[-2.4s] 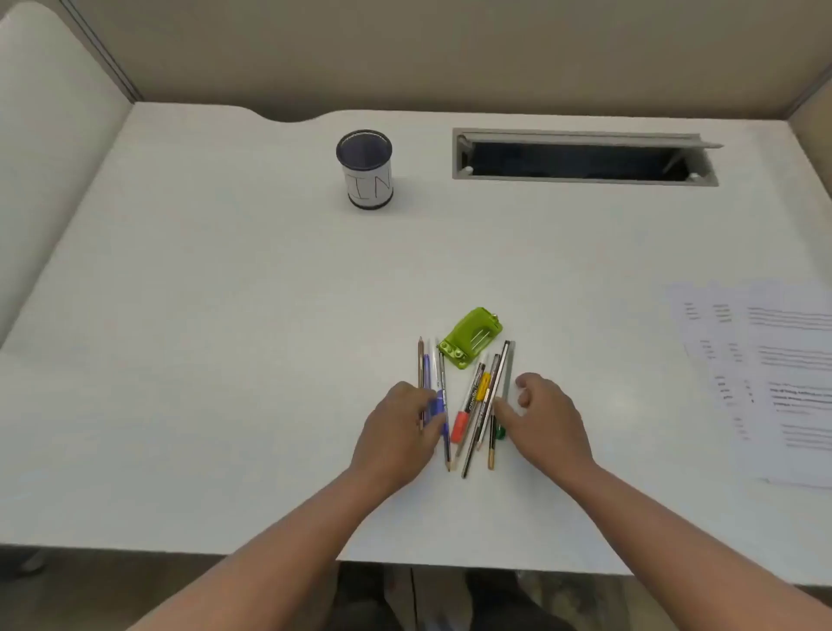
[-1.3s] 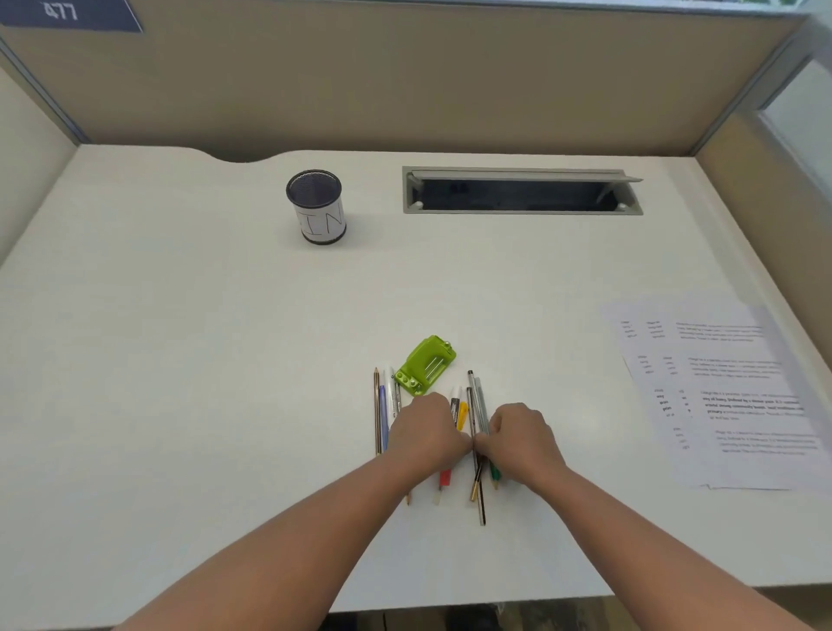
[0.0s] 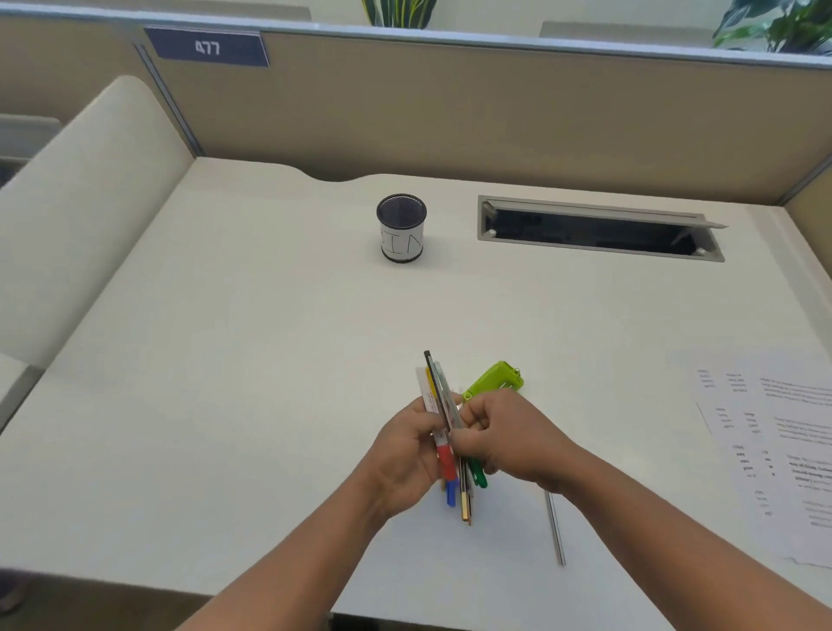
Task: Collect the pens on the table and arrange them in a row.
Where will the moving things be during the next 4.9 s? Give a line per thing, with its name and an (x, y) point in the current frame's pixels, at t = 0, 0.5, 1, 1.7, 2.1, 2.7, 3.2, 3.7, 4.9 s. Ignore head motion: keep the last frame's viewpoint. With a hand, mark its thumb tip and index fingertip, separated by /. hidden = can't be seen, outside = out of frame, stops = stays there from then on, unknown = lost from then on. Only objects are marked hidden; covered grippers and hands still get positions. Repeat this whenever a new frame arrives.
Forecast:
bunch of pens and pencils: (449, 436) (406, 423) (391, 440) (363, 460) (378, 463) (404, 459) (425, 465) (428, 464) (395, 467)
left hand: (450, 429)/(467, 408) (396, 383)/(415, 393) (370, 386)/(400, 409) (368, 412)/(376, 425) (346, 403)/(401, 429) (416, 419)/(428, 425) (420, 412)/(445, 431) (413, 403)/(458, 419) (393, 431)/(410, 428)
right hand: (453, 442)/(474, 448) (417, 435)/(425, 436) (401, 445)/(409, 432) (413, 534)/(437, 543) (398, 478)/(425, 489) (504, 453)/(521, 462) (538, 471)/(558, 476) (417, 438)/(427, 454) (467, 453)/(479, 441)

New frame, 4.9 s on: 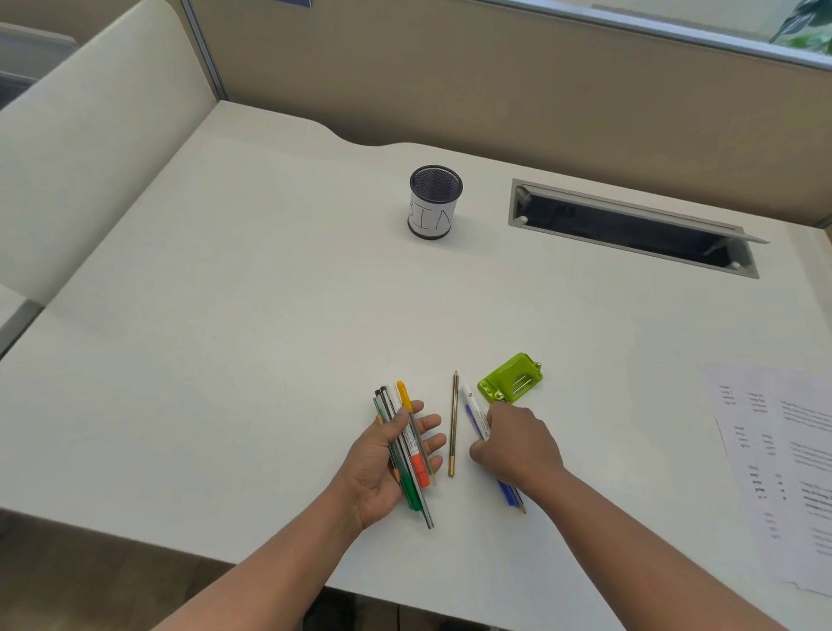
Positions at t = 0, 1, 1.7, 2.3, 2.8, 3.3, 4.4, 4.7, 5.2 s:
bunch of pens and pencils: (406, 449) (399, 430) (382, 439) (359, 437) (261, 375) (174, 329) (167, 341) stops
left hand: (406, 412)/(423, 411) (388, 368)/(427, 393) (400, 414)/(402, 399) (370, 390)/(379, 397) (276, 343)/(290, 351) (176, 345)/(89, 292) (174, 355)/(146, 326) (167, 354)/(147, 331) (169, 353)/(151, 335)
right hand: (478, 443)/(491, 432) (393, 436)/(393, 418) (453, 419)/(462, 417) (370, 418)/(366, 414) (279, 420)/(276, 372) (209, 322)/(199, 316) (184, 333)/(166, 309) (190, 333)/(175, 308) (185, 330)/(174, 314)

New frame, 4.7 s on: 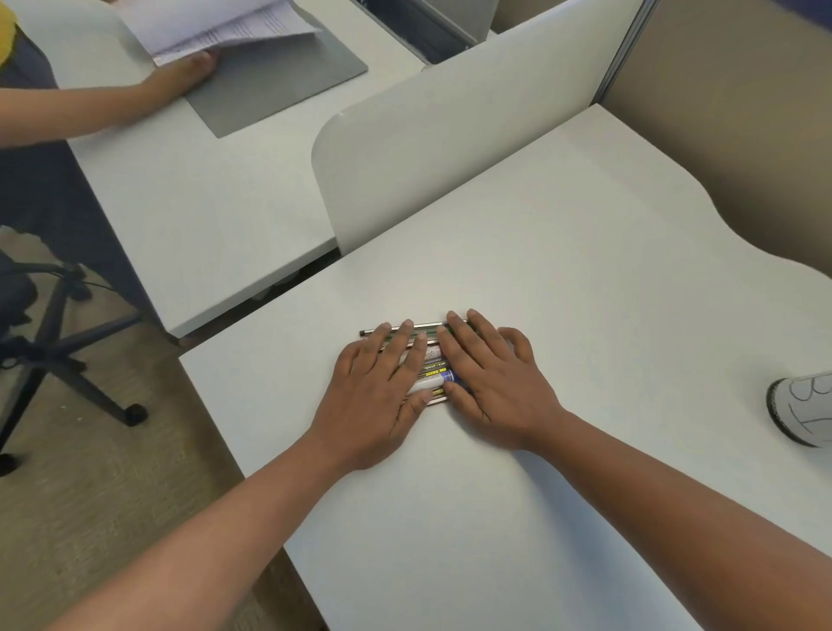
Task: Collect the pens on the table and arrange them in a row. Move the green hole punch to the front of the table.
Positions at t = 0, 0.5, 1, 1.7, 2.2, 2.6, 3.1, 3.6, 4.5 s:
bunch of pens and pencils: (433, 367) (430, 366) (431, 365) (429, 366) (432, 346) stops
left hand: (422, 388)/(413, 342) (425, 389)/(413, 347) (425, 389)/(414, 347) (429, 392)/(417, 344) (435, 402)/(434, 358) (652, 552)/(655, 484) outside outside outside
right hand: (452, 376)/(447, 332) (452, 374)/(444, 339) (448, 380)/(445, 336) (447, 379)/(446, 334) (476, 404)/(486, 352) (694, 572)/(696, 499) outside outside outside

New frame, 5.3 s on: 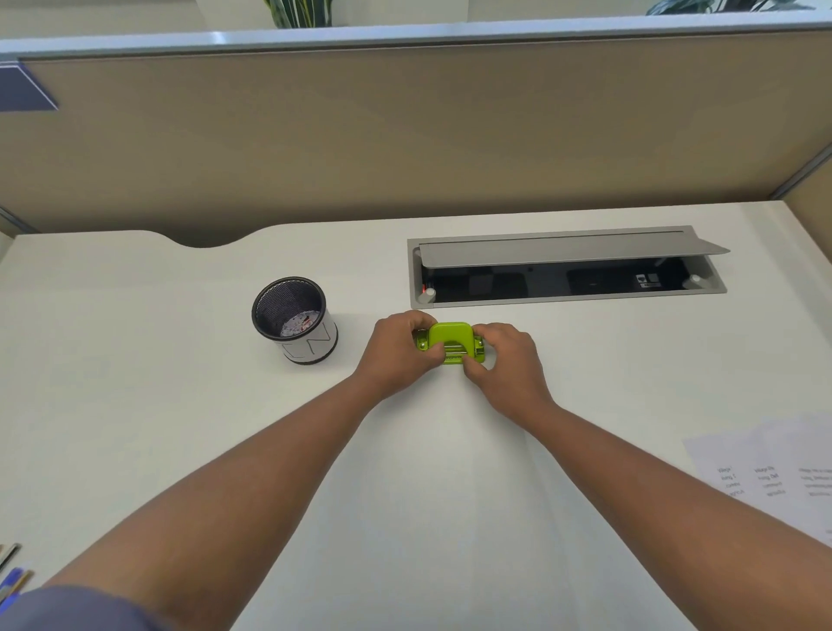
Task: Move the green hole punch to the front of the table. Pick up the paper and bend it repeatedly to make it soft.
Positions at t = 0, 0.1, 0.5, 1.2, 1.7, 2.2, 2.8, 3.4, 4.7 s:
stack of printed paper: (774, 475) (774, 475) (774, 475) (774, 475) (726, 490) (713, 488) (701, 495) (688, 472) (452, 376)
left hand: (439, 349)/(434, 330) (439, 348)/(434, 330) (441, 354)/(424, 318) (676, 583)/(656, 540) outside outside/(821, 620) (826, 605)/(783, 571) (783, 590)/(673, 516) outside
right hand: (466, 360)/(473, 334) (467, 359)/(473, 334) (464, 363)/(480, 327) (697, 554)/(701, 501) outside outside outside outside outside/(541, 597)

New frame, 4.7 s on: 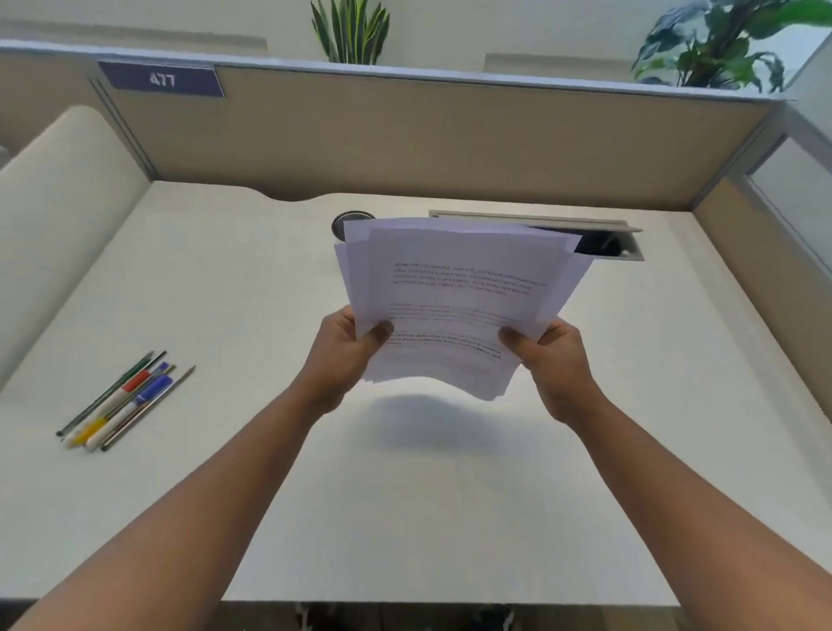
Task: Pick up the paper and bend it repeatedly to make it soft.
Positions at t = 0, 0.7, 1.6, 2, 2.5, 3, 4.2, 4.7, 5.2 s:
stack of printed paper: (452, 306) (441, 340) (445, 333) (434, 334) (436, 322) (437, 324) (437, 315) (392, 290) (409, 293)
left hand: (392, 323)/(402, 310) (388, 341)/(393, 320) (392, 341)/(403, 329) (386, 350)/(395, 333) (382, 342)/(391, 330) (385, 348)/(397, 336) (383, 340)/(401, 329) (363, 329)/(369, 313) (389, 341)/(385, 320)
right hand: (502, 333)/(498, 312) (488, 365)/(484, 340) (485, 359)/(469, 351) (476, 368)/(460, 363) (476, 363)/(459, 352) (486, 371)/(461, 351) (481, 361)/(462, 349) (483, 364)/(483, 354) (461, 352)/(462, 332)

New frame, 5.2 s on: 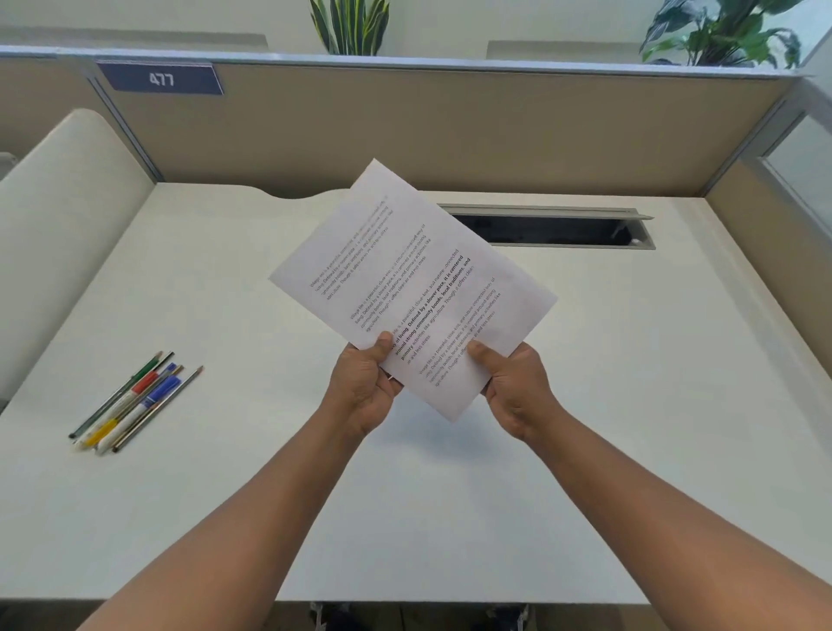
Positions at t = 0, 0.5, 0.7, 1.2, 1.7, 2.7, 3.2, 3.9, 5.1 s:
stack of printed paper: (413, 289) (433, 324) (438, 313) (442, 322) (439, 324) (443, 302) (456, 292) (440, 310) (441, 316)
left hand: (395, 338)/(390, 316) (351, 310)/(336, 285) (359, 320)/(363, 306) (380, 359)/(386, 350) (376, 358)/(381, 347) (382, 351)/(383, 335) (387, 348)/(340, 335) (391, 323)/(402, 313) (392, 332)/(397, 331)
right hand: (468, 348)/(468, 327) (507, 341)/(497, 323) (510, 342)/(503, 329) (498, 375)/(491, 379) (499, 382)/(493, 387) (487, 354)/(503, 342) (490, 334)/(484, 319) (489, 340)/(475, 329) (499, 356)/(492, 343)

